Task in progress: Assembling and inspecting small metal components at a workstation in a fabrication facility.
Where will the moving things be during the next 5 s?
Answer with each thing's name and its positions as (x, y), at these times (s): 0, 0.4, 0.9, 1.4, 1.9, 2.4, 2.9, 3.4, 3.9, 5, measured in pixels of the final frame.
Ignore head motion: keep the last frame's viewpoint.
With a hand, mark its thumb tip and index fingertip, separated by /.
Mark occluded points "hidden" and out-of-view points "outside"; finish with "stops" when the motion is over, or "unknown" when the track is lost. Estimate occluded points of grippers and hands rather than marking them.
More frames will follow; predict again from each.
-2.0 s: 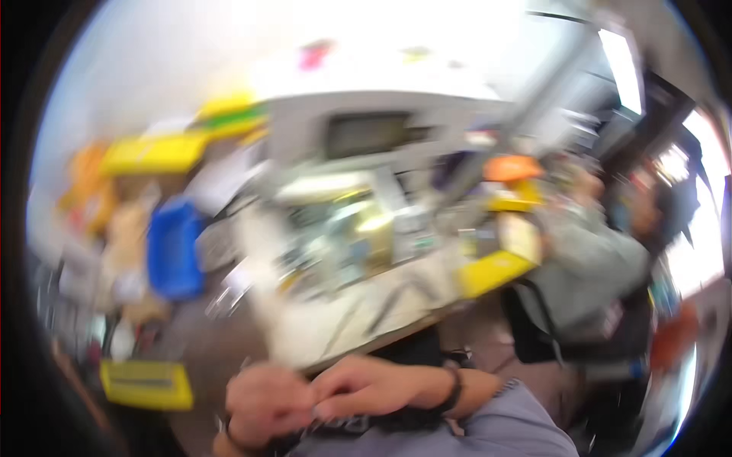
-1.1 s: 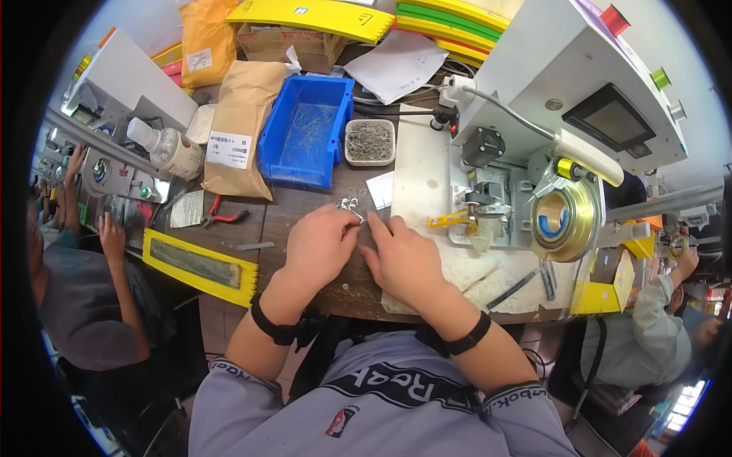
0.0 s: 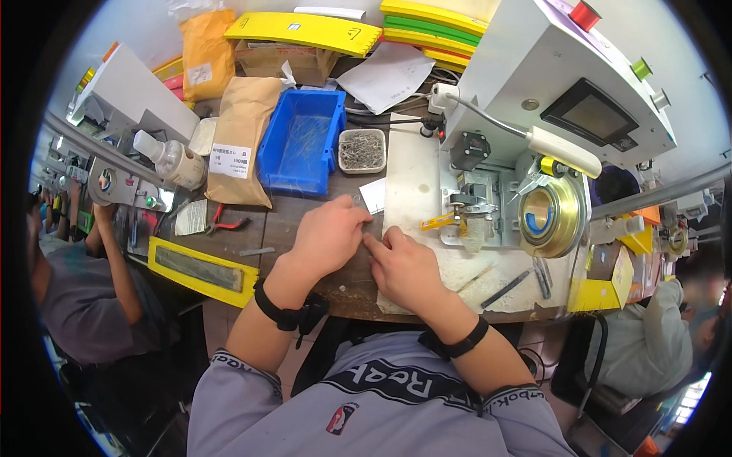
yellow-handled clamp lever: (438, 223) (438, 223) (438, 223) (438, 223) (438, 223) (438, 223) (438, 223) hidden hidden (413, 233)
small metal fish hook: hidden hidden hidden hidden hidden (484, 254) (479, 267) (475, 259) (470, 236) (466, 230)
left hand: (360, 225)/(365, 220) (353, 229)/(356, 225) (331, 222)/(332, 213) (422, 255)/(418, 251) (454, 256)/(445, 250) (447, 217)/(449, 213) (430, 235)/(456, 219) (462, 209)/(453, 203) (456, 233)/(459, 214) (402, 243)/(399, 227)
right hand: (376, 262)/(369, 239) (374, 260)/(366, 235) (351, 248)/(357, 243) (442, 273)/(437, 268) (466, 266)/(458, 266) (483, 249)/(474, 255) (494, 267)/(486, 270) (483, 257)/(477, 257) (486, 234)/(477, 235) (473, 228)/(472, 231)

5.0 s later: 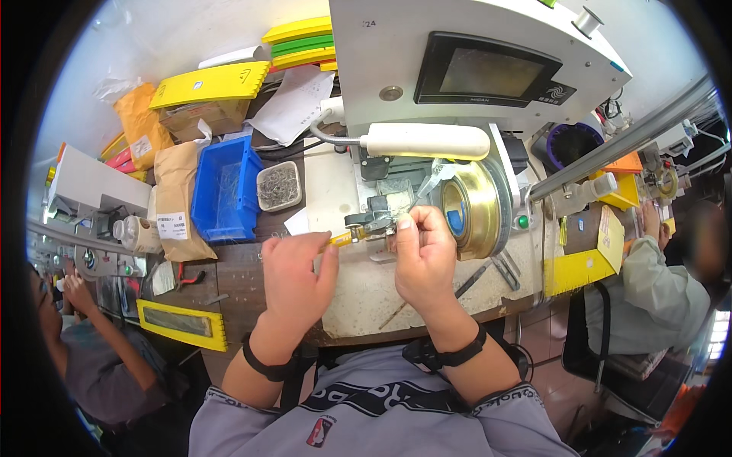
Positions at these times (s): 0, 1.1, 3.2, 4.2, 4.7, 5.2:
yellow-handled clamp lever: (341, 239) (356, 238) stops
left hand: (332, 250)/(327, 236) (337, 275)/(336, 242) (342, 306)/(348, 299) (408, 326)/(413, 342) (414, 331)/(415, 346) (421, 295)/(425, 311)
right hand: (399, 220)/(399, 223) (454, 288)/(456, 286) (629, 382)/(630, 380) (582, 264)/(576, 262) (572, 284)/(577, 282) (477, 280)/(474, 275)

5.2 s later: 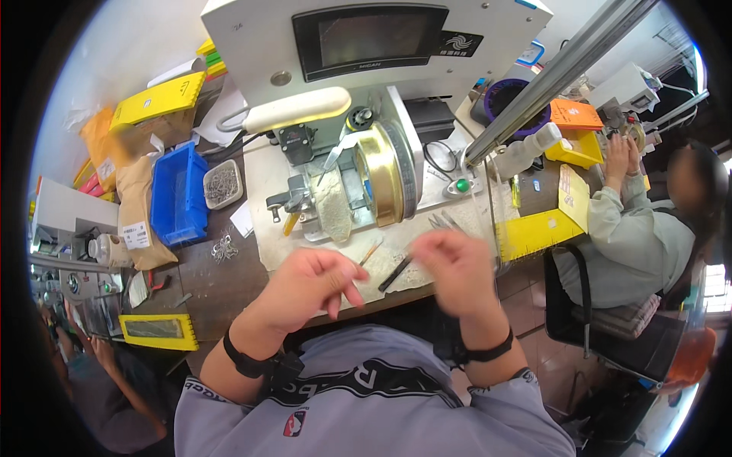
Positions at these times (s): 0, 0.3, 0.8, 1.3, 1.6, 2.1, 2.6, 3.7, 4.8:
left hand: (355, 269)/(363, 285) (338, 240)/(341, 238) (364, 210)/(364, 197) (239, 229)/(244, 236) (230, 204)/(232, 210) (266, 212)/(265, 223) (271, 212)/(274, 216) (313, 223)/(313, 221) (323, 235)/(326, 228)
right hand: (412, 248)/(410, 244) (464, 169)/(460, 168) (396, 182)/(384, 172) (460, 182)/(458, 181) (511, 150)/(509, 155) (516, 163)/(512, 165) (516, 159)/(513, 161) (333, 199)/(324, 203) (349, 247)/(347, 239)

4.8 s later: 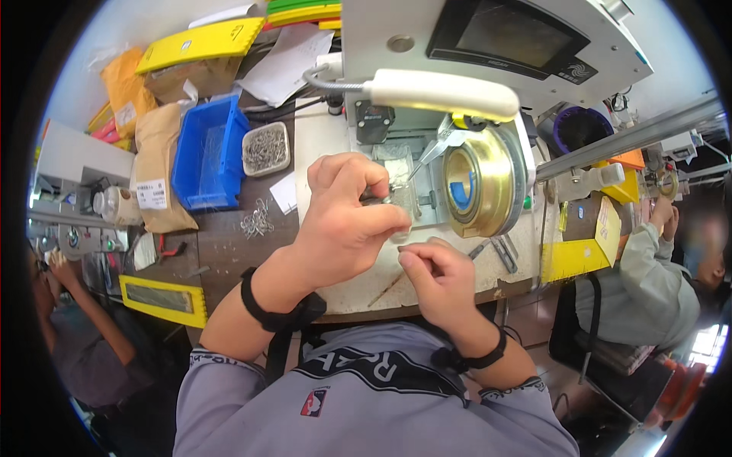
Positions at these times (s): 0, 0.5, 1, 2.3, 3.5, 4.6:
thin wooden applicator stick: (385, 290) (387, 293) (433, 235) (437, 279) (401, 278) (401, 278)
left hand: (389, 230)/(399, 226) (373, 224)/(386, 216) (365, 216)/(383, 213) (368, 219)/(383, 216) (371, 228)/(382, 224) (377, 193)/(375, 183)
right hand: (412, 248)/(410, 237) (416, 289)/(415, 285) (422, 230)/(425, 212) (438, 289)/(437, 270) (508, 256)/(514, 253) (512, 260)/(513, 261)

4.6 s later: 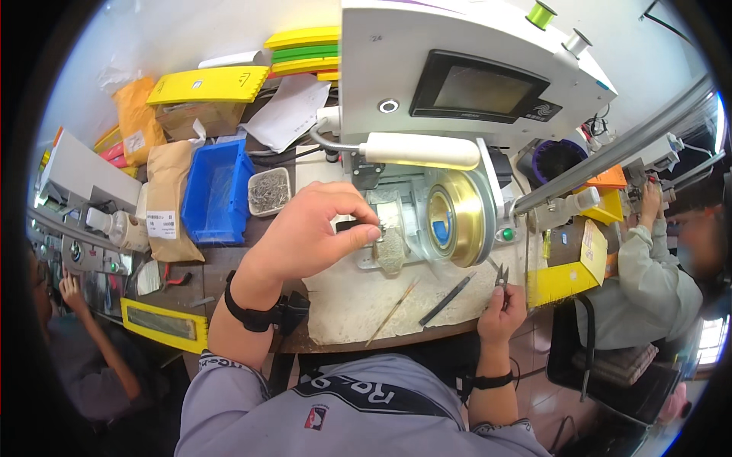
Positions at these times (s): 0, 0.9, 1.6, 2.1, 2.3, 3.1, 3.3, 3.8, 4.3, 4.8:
metal thread snips: (501, 283) (484, 279) (492, 276) (511, 283) (507, 282) (425, 344) (390, 321) (408, 259) (409, 258) (408, 252)
left hand: (371, 232)/(369, 223) (343, 231)/(343, 223) (351, 228)/(352, 221) (380, 231)/(379, 222) (372, 231)/(370, 225) (358, 240)/(361, 226) (356, 235)/(358, 226) (377, 220)/(368, 223) (368, 248)/(368, 242) (367, 247)/(368, 241)
right hand: (500, 288)/(500, 289) (481, 284)/(485, 283) (490, 286)/(492, 286) (509, 291)/(508, 292) (505, 289)/(503, 289) (432, 340)/(423, 328) (402, 323)/(382, 309) (392, 269)/(416, 238) (397, 264)/(421, 237) (398, 262)/(414, 240)

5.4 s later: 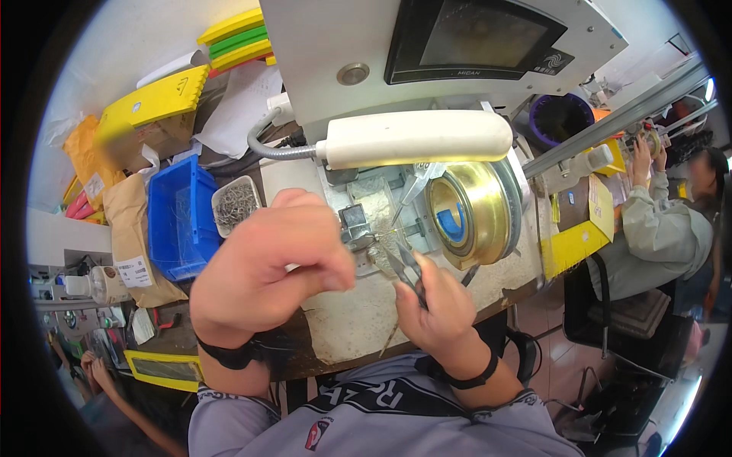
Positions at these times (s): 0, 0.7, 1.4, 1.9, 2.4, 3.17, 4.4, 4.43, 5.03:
metal thread snips: (408, 270) (504, 258) (499, 267) stops
yellow-handled clamp lever: (334, 264) (334, 264) (334, 264) (331, 255) (320, 257) stops
left hand: (338, 273)/(335, 276) (179, 262)/(178, 245) (155, 211)/(157, 192) (319, 239)/(323, 246) (297, 221)/(291, 224) (365, 229)/(361, 224) (387, 293)/(388, 298) (389, 293)/(391, 298) (402, 294)/(407, 294)
right hand: (396, 281)/(413, 251) (500, 266)/(515, 245) (455, 300)/(455, 295) (387, 223)/(377, 214) (384, 212)/(378, 224) (382, 210)/(376, 218) outside outside outside

